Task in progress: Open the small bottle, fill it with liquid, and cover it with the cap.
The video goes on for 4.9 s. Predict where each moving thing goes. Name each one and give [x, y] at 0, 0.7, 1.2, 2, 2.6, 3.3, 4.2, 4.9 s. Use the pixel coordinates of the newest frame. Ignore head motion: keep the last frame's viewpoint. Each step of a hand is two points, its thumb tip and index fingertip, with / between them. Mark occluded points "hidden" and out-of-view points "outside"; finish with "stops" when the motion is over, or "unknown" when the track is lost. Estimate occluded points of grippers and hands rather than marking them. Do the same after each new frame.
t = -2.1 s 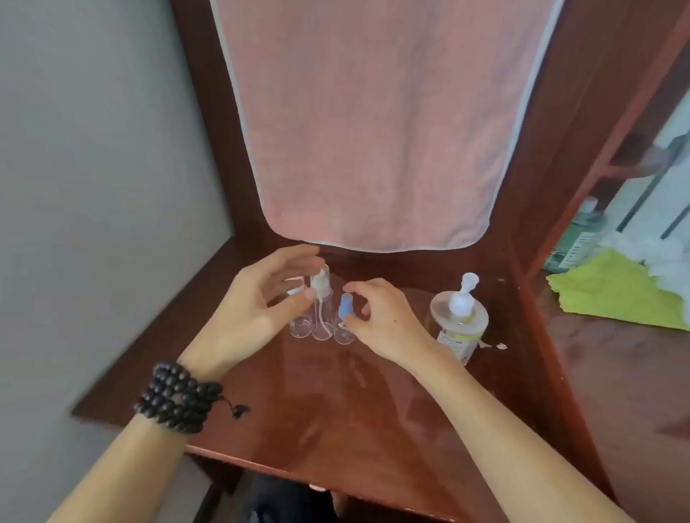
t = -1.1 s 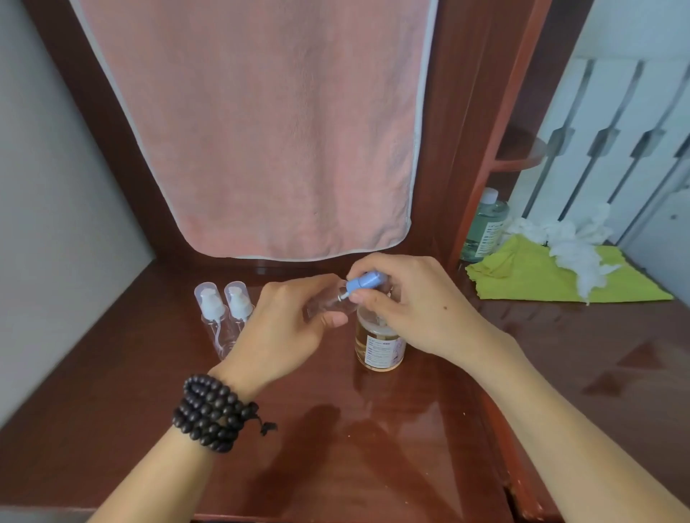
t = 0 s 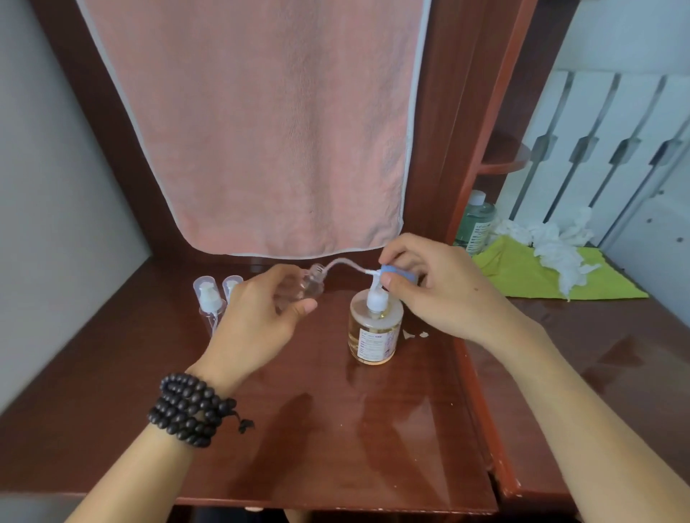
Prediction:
small clear bottle: [307, 287] [291, 310] [315, 304] [335, 301] [347, 288] [349, 289] [347, 286] [352, 293]
blue spray cap with tube: [396, 275] [343, 385] [348, 394] stops
left hand: [311, 300]/[306, 274] [302, 325]/[294, 297] [323, 318]/[317, 294] [345, 314]/[338, 292] [351, 301]/[354, 279] [349, 301]/[354, 281] [348, 297]/[353, 280] [346, 303]/[360, 276]
right hand: [383, 277]/[382, 273] [328, 379]/[346, 372] [368, 308]/[376, 323] [371, 269]/[370, 272] [380, 268]/[366, 264] [391, 264]/[375, 255] [380, 254]/[378, 249] [380, 266]/[377, 250]

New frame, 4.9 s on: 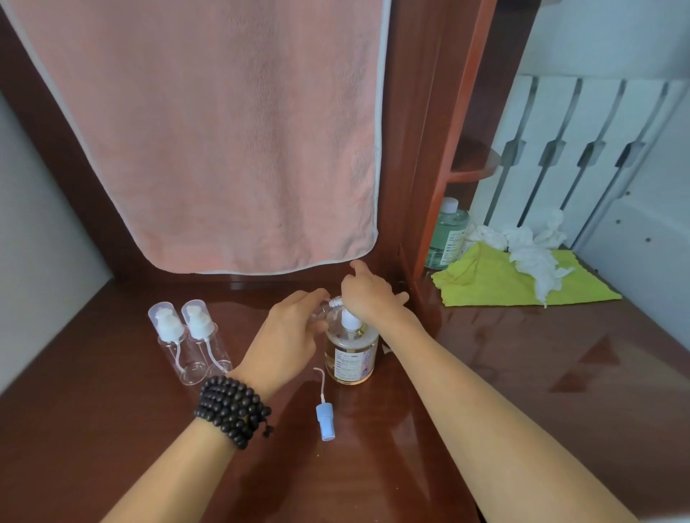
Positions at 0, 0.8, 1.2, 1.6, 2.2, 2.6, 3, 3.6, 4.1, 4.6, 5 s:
right hand: [355, 280]/[352, 261] [348, 260]/[346, 261] [358, 275]/[348, 279] [358, 277]/[351, 274] [357, 279]/[350, 277] [356, 277]/[352, 274] [352, 266]/[351, 272] [354, 268]/[352, 274] [350, 272]/[350, 275] [353, 268]/[353, 273] [348, 274]/[347, 282]

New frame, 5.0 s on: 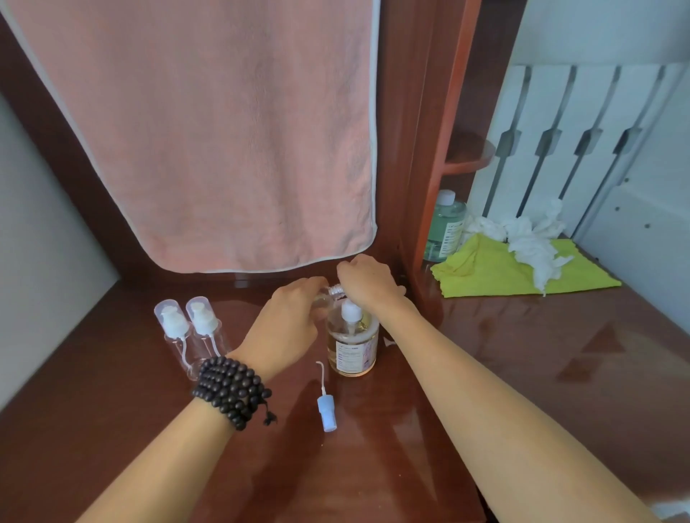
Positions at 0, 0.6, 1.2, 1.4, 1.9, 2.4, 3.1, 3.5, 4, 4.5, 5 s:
left hand: [318, 309]/[328, 289] [317, 309]/[328, 292] [316, 308]/[327, 286] [315, 308]/[325, 284] [313, 308]/[324, 281] [313, 310]/[325, 287] [315, 308]/[324, 291] [314, 309]/[326, 287] [316, 310]/[324, 297] [316, 317]/[323, 308] [315, 317]/[322, 308]
right hand: [348, 268]/[347, 275] [346, 263]/[344, 276] [351, 264]/[348, 273] [351, 264]/[346, 275] [350, 253]/[344, 269] [354, 253]/[350, 269] [353, 257]/[349, 269] [348, 257]/[344, 278] [356, 262]/[350, 278] [357, 273]/[349, 286] [357, 277]/[347, 289]

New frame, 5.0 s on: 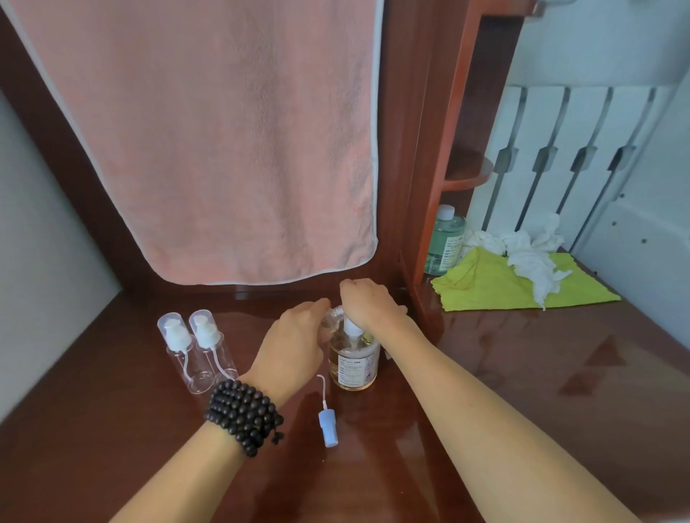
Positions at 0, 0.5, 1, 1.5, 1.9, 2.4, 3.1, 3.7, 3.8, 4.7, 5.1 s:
left hand: [317, 331]/[323, 322] [311, 333]/[325, 313] [311, 327]/[322, 313] [315, 323]/[325, 310] [319, 324]/[327, 307] [320, 328]/[327, 311] [321, 322]/[328, 305] [323, 323]/[329, 311] [322, 327]/[330, 315] [325, 329]/[335, 313] [325, 331]/[332, 321]
right hand: [358, 291]/[347, 303] [355, 289]/[348, 303] [356, 286]/[347, 299] [354, 282]/[346, 295] [353, 280]/[348, 295] [355, 285]/[348, 299] [349, 267]/[344, 292] [349, 267]/[345, 291] [355, 276]/[350, 291] stops

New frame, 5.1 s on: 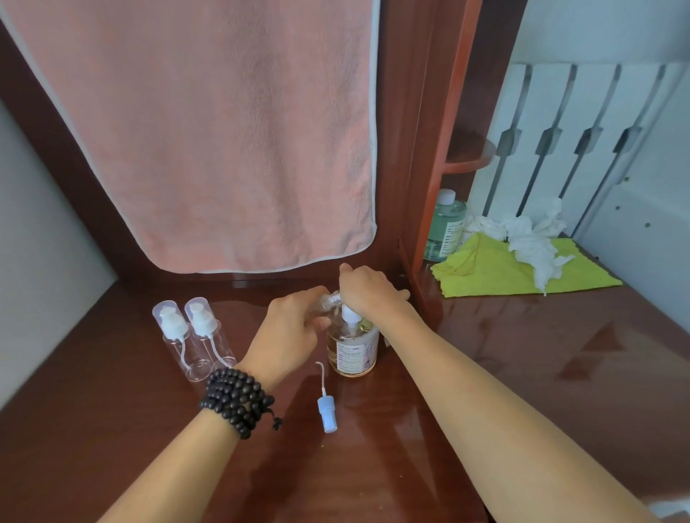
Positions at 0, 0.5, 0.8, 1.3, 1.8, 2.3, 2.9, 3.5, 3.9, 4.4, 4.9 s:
small clear bottle: [325, 304] [318, 303] [303, 302] [253, 340] [240, 390] [242, 382] [267, 380] [286, 369] stops
blue spray cap with tube: [327, 412] [327, 412] [327, 412] [327, 412] [337, 416] [320, 283] [300, 283] [306, 327] [316, 329] [313, 335] [314, 345]
left hand: [324, 319]/[330, 309] [322, 316]/[330, 298] [308, 308]/[310, 285] [272, 333]/[255, 308] [260, 385]/[241, 359] [261, 380]/[244, 357] [288, 383]/[271, 358] [308, 373]/[293, 345] [310, 377]/[301, 344] [312, 376]/[302, 344] [310, 377]/[300, 338]
right hand: [356, 263]/[357, 282] [357, 251]/[355, 266] [351, 244]/[352, 265] [324, 308]/[300, 307] [350, 411]/[328, 417] [322, 281]/[316, 270] [303, 286]/[296, 268] [311, 328]/[295, 323] [290, 339]/[314, 330] [297, 349]/[309, 325] [293, 335]/[334, 347]

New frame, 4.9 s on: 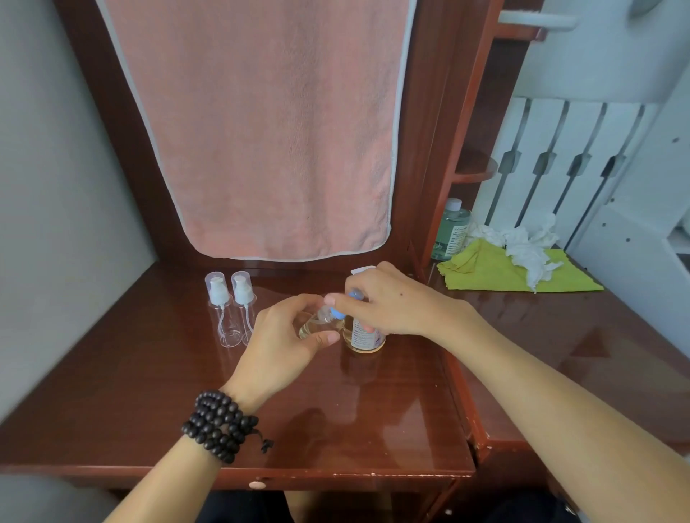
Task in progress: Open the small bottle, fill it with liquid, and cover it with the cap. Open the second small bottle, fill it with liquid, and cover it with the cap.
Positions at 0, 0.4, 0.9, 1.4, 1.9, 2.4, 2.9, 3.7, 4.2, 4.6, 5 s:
small clear bottle: [317, 322] [311, 314] [297, 320] [269, 327] [263, 333] [263, 333] hidden hidden hidden hidden hidden
blue spray cap with tube: [343, 307] [337, 294] [324, 300] [273, 301] [266, 306] stops
clear bottle with white pump: [246, 306] [246, 306] [246, 306] [246, 306] [246, 306] [251, 280] [315, 317] [296, 322] [321, 321] [330, 316] [330, 319]
clear plastic cap: [240, 280] [240, 280] [240, 280] [240, 280] [240, 280] [257, 236] [366, 233] [347, 381] stops
left hand: [337, 334]/[331, 302] [327, 325]/[331, 299] [317, 332]/[316, 304] [204, 321]/[200, 296] [197, 325]/[194, 300] [245, 294]/[231, 261] [318, 321]/[323, 295] [301, 323]/[299, 301] [333, 338]/[334, 306] stops
right hand: [327, 298]/[357, 312] [333, 302]/[332, 300] [319, 309]/[317, 308] [270, 315]/[281, 314] [234, 296]/[242, 270] [252, 245]/[255, 234] [363, 234]/[364, 221] [347, 392]/[339, 362] [331, 297]/[340, 307] [343, 324]/[342, 290] [349, 308]/[346, 300]

